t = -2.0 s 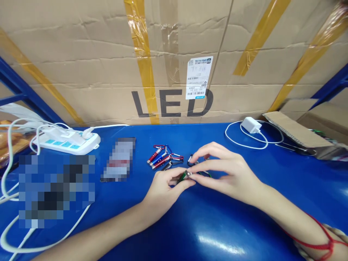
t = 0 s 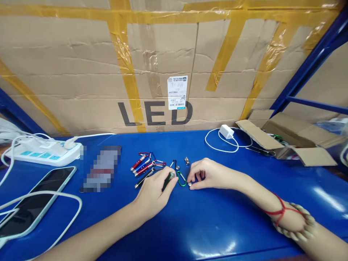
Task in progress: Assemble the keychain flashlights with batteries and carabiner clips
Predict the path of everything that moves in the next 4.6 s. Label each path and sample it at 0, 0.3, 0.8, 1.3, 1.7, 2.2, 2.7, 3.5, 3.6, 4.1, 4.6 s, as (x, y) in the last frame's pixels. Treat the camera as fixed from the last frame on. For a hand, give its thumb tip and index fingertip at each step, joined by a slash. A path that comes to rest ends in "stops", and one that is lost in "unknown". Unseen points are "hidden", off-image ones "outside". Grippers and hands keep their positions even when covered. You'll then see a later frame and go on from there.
green flashlight body: (168, 179) (171, 184) (172, 184) (174, 185) (177, 184) (175, 179) (176, 183) (179, 186) (178, 187) (177, 183) (178, 184)
silver button battery: (190, 184) (187, 178) (180, 179) hidden hidden hidden hidden hidden hidden hidden hidden
silver flashlight end cap: (186, 159) (186, 159) (186, 159) (186, 160) (186, 161) (182, 170) (182, 179) (186, 185) (186, 186) (182, 182) (184, 183)
left hand: (175, 176)/(174, 182) (178, 182)/(180, 184) (180, 184)/(183, 183) (179, 183)/(183, 186) (177, 183)/(184, 185) (175, 180)/(181, 181) (176, 183)/(183, 182) (179, 185)/(186, 184) (179, 187)/(186, 186) (174, 181)/(184, 181) (177, 183)/(186, 183)
right hand: (190, 190)/(187, 185) (187, 179)/(184, 179) (183, 181)/(178, 175) (188, 165)/(186, 164) (190, 167)/(186, 164) (180, 173)/(182, 169) (182, 182)/(183, 178) (185, 193)/(187, 185) (184, 196)/(187, 187) (176, 188)/(190, 186) (188, 181)/(182, 182)

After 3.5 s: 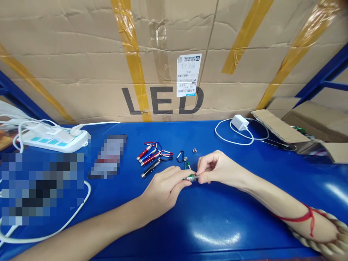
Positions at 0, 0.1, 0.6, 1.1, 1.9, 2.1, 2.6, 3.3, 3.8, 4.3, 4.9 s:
green flashlight body: (189, 178) (188, 179) (186, 175) (188, 176) (184, 182) (187, 181) (185, 179) (177, 170) (181, 172) (177, 174) (181, 172)
silver flashlight end cap: (196, 178) (196, 179) (192, 175) (195, 175) (193, 180) (192, 180) (193, 178) (198, 161) stops
silver flashlight end cap: (195, 151) (195, 151) (195, 151) (195, 151) (195, 151) (195, 151) (195, 151) (195, 151) (198, 155) (200, 152) (194, 173)
left hand: (189, 178)/(196, 177) (189, 179)/(196, 178) (184, 173)/(195, 174) (186, 175)/(196, 175) (185, 181)/(188, 188) (185, 179)/(189, 188) (187, 180)/(196, 173) (184, 169)/(189, 166) (187, 172)/(194, 169) (187, 171)/(195, 168) (187, 173)/(194, 176)
right hand: (196, 187)/(198, 177) (196, 190)/(198, 180) (187, 181)/(201, 178) (200, 174)/(193, 175) (192, 182)/(195, 186) (187, 188)/(200, 188) (191, 184)/(200, 184) (197, 153)/(194, 148) (197, 155)/(200, 157) (201, 153)/(198, 153) (193, 174)/(196, 173)

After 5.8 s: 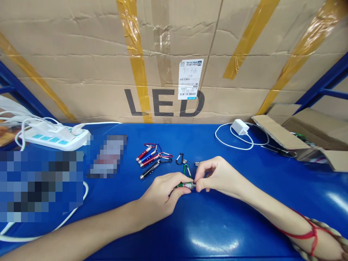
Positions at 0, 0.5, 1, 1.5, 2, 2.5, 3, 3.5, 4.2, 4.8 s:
green flashlight body: (185, 186) (186, 184) (180, 178) (181, 183) (180, 180) (184, 186) (180, 179) (183, 187) (181, 180) (180, 181)
silver flashlight end cap: (194, 186) (193, 183) (191, 176) (190, 182) (189, 178) (192, 185) (188, 178) (190, 187) (189, 178) (190, 176)
left hand: (187, 185)/(197, 188) (187, 183)/(197, 182) (184, 177)/(193, 179) (185, 184)/(189, 189) (185, 180)/(186, 186) (186, 184)/(196, 184) (184, 179)/(193, 182) (187, 187)/(193, 192) (186, 180)/(194, 176) (188, 179)/(196, 175)
right hand: (190, 190)/(195, 185) (188, 191)/(197, 190) (197, 178)/(191, 179) (188, 185)/(193, 187) (184, 181)/(195, 185) (185, 191)/(201, 189) (194, 180)/(190, 182) (186, 190)/(192, 189) (184, 180)/(197, 184) (186, 175)/(198, 180)

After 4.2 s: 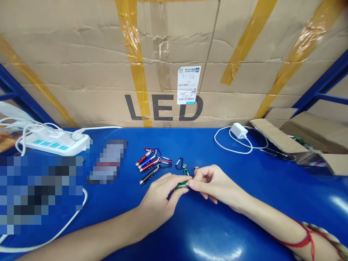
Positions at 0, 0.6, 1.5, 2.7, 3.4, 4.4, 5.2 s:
green flashlight body: (181, 186) (180, 187) (175, 182) (175, 181) (181, 181) (187, 192) (187, 193)
silver flashlight end cap: (184, 166) (184, 166) hidden (190, 168) (192, 177) (193, 192) (196, 194)
left hand: (186, 185)/(193, 182) (187, 185)/(196, 180) (186, 178)/(192, 176) (183, 177)/(188, 177) (184, 180)/(186, 182) (187, 193)/(196, 192) (191, 194)/(198, 199)
right hand: (184, 186)/(197, 190) (186, 180)/(198, 186) (188, 172)/(180, 166) (192, 171)/(191, 172) (193, 175)/(191, 174) (190, 198)/(196, 193) (199, 195)/(197, 198)

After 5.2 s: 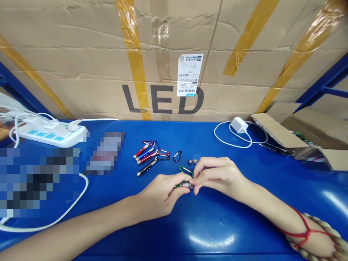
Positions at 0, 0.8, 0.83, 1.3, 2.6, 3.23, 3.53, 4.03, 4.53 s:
green flashlight body: (183, 185) (179, 181) (179, 181) (179, 177) (173, 161) (174, 159) (173, 160) (170, 161) (171, 164)
silver flashlight with carabiner: hidden hidden hidden hidden hidden (307, 122) (296, 114) (276, 99) (220, 139)
silver flashlight end cap: (192, 186) (187, 179) (187, 180) (189, 175) hidden hidden hidden hidden hidden
left hand: (187, 185)/(194, 190) (183, 182)/(183, 189) (183, 182)/(183, 188) (184, 178)/(185, 178) (187, 158)/(184, 159) (184, 155)/(182, 156) (183, 159)/(182, 159) (179, 158)/(179, 157) (181, 161)/(181, 159)
right hand: (196, 187)/(193, 189) (184, 181)/(195, 186) (183, 180)/(195, 185) (188, 168)/(198, 174) unknown

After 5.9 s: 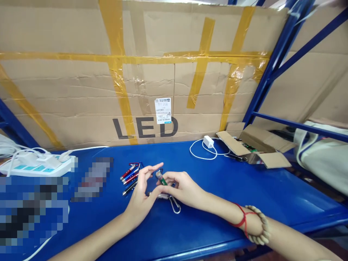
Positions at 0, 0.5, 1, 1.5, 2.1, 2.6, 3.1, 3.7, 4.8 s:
green flashlight body: (162, 180) (221, 153) (207, 159) (196, 180) (193, 183) (198, 173) hidden hidden hidden
silver flashlight with carabiner: (165, 196) (165, 197) (164, 193) (165, 193) (164, 197) (164, 197) (164, 197) (164, 202) (162, 205)
left hand: (161, 182)/(156, 171) (175, 200)/(171, 194) (170, 193)/(170, 196) (168, 192)/(169, 194) (171, 198)/(170, 198) (171, 198)/(170, 197) (172, 198)/(170, 198) (173, 204)/(171, 203) (174, 210)/(170, 198)
right hand: (157, 188)/(158, 188) (212, 159)/(215, 157) (202, 157)/(200, 160) (188, 177)/(182, 173) (185, 193)/(177, 183) (194, 157)/(187, 164) (244, 136)/(247, 136) (242, 132)/(242, 130) (166, 177)/(168, 176)

